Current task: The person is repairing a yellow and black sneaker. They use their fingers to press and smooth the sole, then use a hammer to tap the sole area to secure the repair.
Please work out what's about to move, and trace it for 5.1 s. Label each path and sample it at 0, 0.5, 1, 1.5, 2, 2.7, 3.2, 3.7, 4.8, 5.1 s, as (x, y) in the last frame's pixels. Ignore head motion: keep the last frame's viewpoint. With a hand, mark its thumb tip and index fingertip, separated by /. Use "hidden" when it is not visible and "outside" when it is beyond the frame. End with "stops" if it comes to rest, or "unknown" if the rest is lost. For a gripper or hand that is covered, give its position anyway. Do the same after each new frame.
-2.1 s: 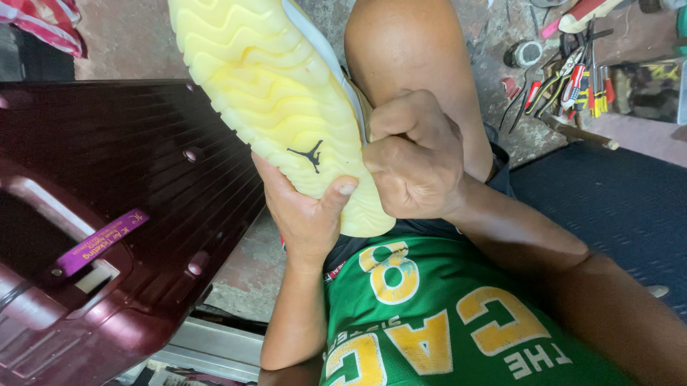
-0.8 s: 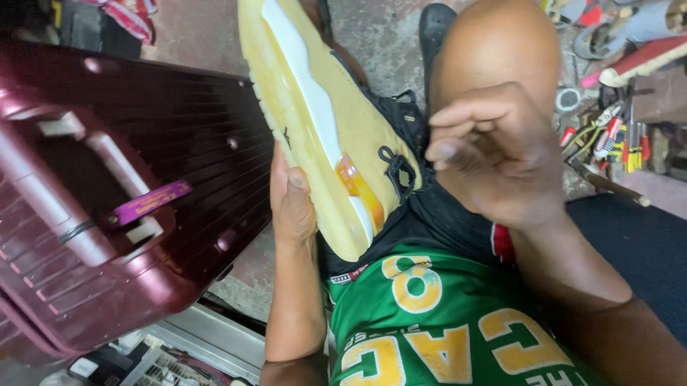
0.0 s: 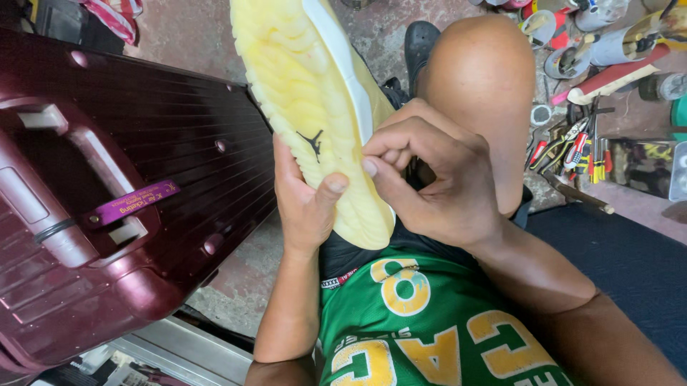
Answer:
yellow and black sneaker: (317, 113) (314, 97) (380, 78) (442, 95) (456, 81) (410, 97) (401, 92) (431, 63) (535, 48) (567, 81)
crumpled white paper wad: hidden hidden hidden hidden hidden hidden hidden (435, 130) (344, 107) (482, 52)
left hand: (342, 181)/(308, 113) (378, 171)/(305, 117) (381, 145)/(328, 82) (355, 134)/(340, 94) (418, 158)/(389, 143) (376, 121)/(368, 129) (401, 142)/(376, 144) (437, 163)/(412, 121) (241, 94)/(252, 92) (419, 34)/(414, 34)
right hand: (371, 160)/(375, 152) (388, 136)/(397, 129) (403, 156)/(415, 68) (504, 109)/(446, 108) (517, 98)/(457, 88) (466, 108)/(425, 94) (463, 114)/(419, 99) (510, 119)/(452, 88) (597, 95)/(550, 54) (588, 110)/(548, 74)

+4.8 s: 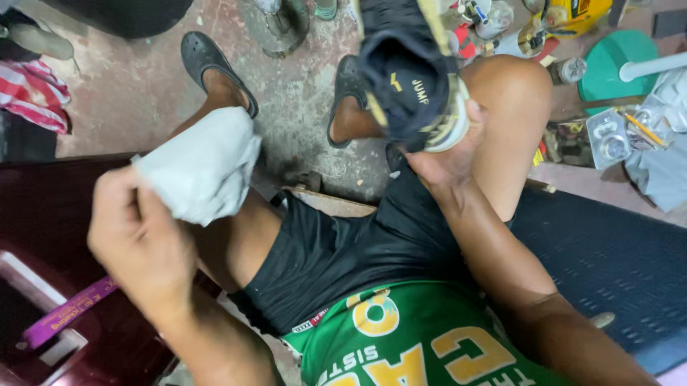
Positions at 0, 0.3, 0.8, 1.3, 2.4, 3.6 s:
yellow and black sneaker: (410, 64) (446, 83) (559, 79) (576, 60) (461, 49) (406, 50)
crumpled white paper wad: (201, 166) (339, 85) (380, 10) (380, 10) hidden hidden
metal shoe last stand: (279, 26) (279, 26) (279, 26) (266, 18) (276, 85) (231, 83)
left hand: (146, 172)/(157, 167) (303, 78)/(300, 79) outside/(244, 5) outside (271, 18)/(251, 25) (356, 139)/(354, 115)
right hand: (470, 88)/(424, 66) (471, 101)/(430, 81) (596, 105)/(548, 60) (568, 60)/(517, 16) (567, 74)/(517, 20) (524, 87)/(457, 41)

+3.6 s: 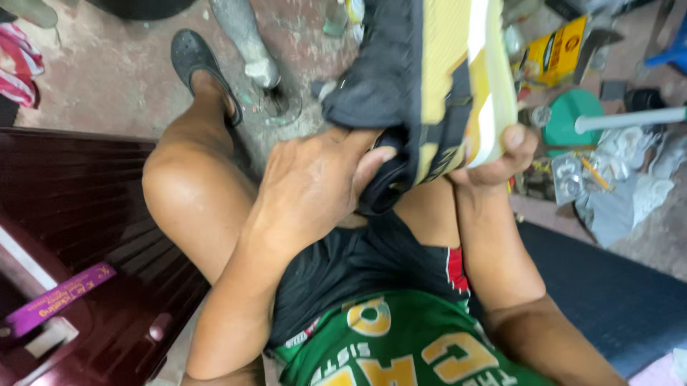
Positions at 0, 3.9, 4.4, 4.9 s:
yellow and black sneaker: (429, 86) (297, 74) stops
left hand: (382, 153)/(384, 132) (310, 97)/(307, 94) (311, 98)/(310, 91) (308, 100)/(308, 99)

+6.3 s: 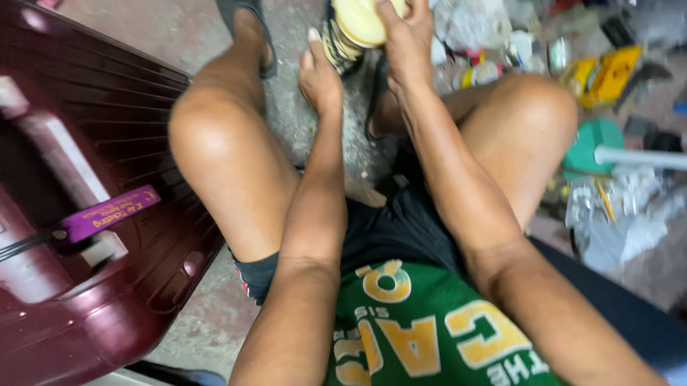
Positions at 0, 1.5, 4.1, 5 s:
yellow and black sneaker: (360, 24) (342, 43) outside (516, 55)
left hand: (311, 42)/(322, 49) (310, 71)/(324, 65) outside (423, 130)/(448, 112)
right hand: (383, 0)/outside (368, 29)/(377, 13) unknown

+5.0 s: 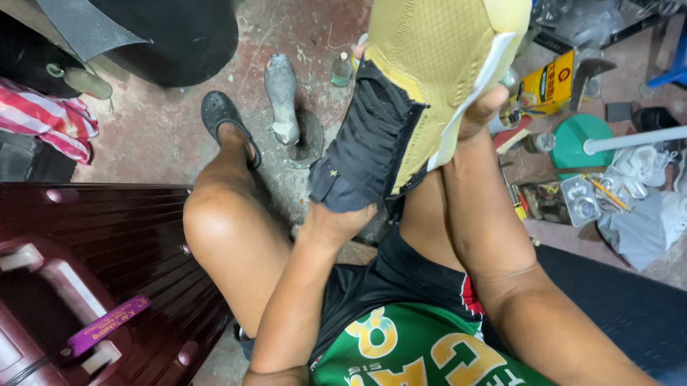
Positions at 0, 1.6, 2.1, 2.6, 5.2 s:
yellow and black sneaker: (419, 96) (427, 106) (451, 99) (477, 90) (330, 102)
crumpled white paper wad: hidden hidden (361, 105) hidden (431, 131)
left hand: (369, 180)/(381, 160) (376, 142)/(387, 125) (339, 124)/(331, 116) (350, 108)/(341, 96) (294, 97)/(310, 118)
right hand: (494, 74)/(417, 26) (483, 105)/(492, 24) unknown

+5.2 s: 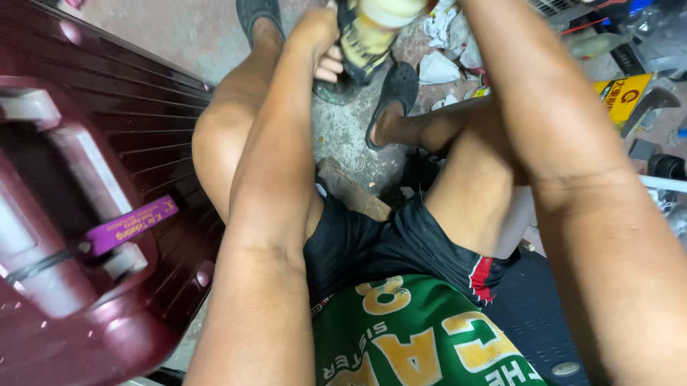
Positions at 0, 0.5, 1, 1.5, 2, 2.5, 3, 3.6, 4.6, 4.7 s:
yellow and black sneaker: (376, 30) (350, 31) (361, 49) (364, 36) (371, 2) outside outside outside outside outside
left hand: (334, 7)/(341, 41) (324, 67)/(340, 60) (331, 60)/(328, 36) (365, 53)/(326, 15) (391, 29)/outside outside outside (329, 58)/(327, 36) (346, 90)/(328, 58) (345, 91)/(328, 59)
right hand: outside/(367, 3) (331, 43)/(370, 22) (377, 73)/(407, 36) (391, 67)/(385, 41) (381, 75)/(381, 43) (384, 68)/(388, 41) (378, 70)/(388, 41) (360, 82)/(398, 43) (343, 88)/(380, 52) (346, 88)/(385, 52)

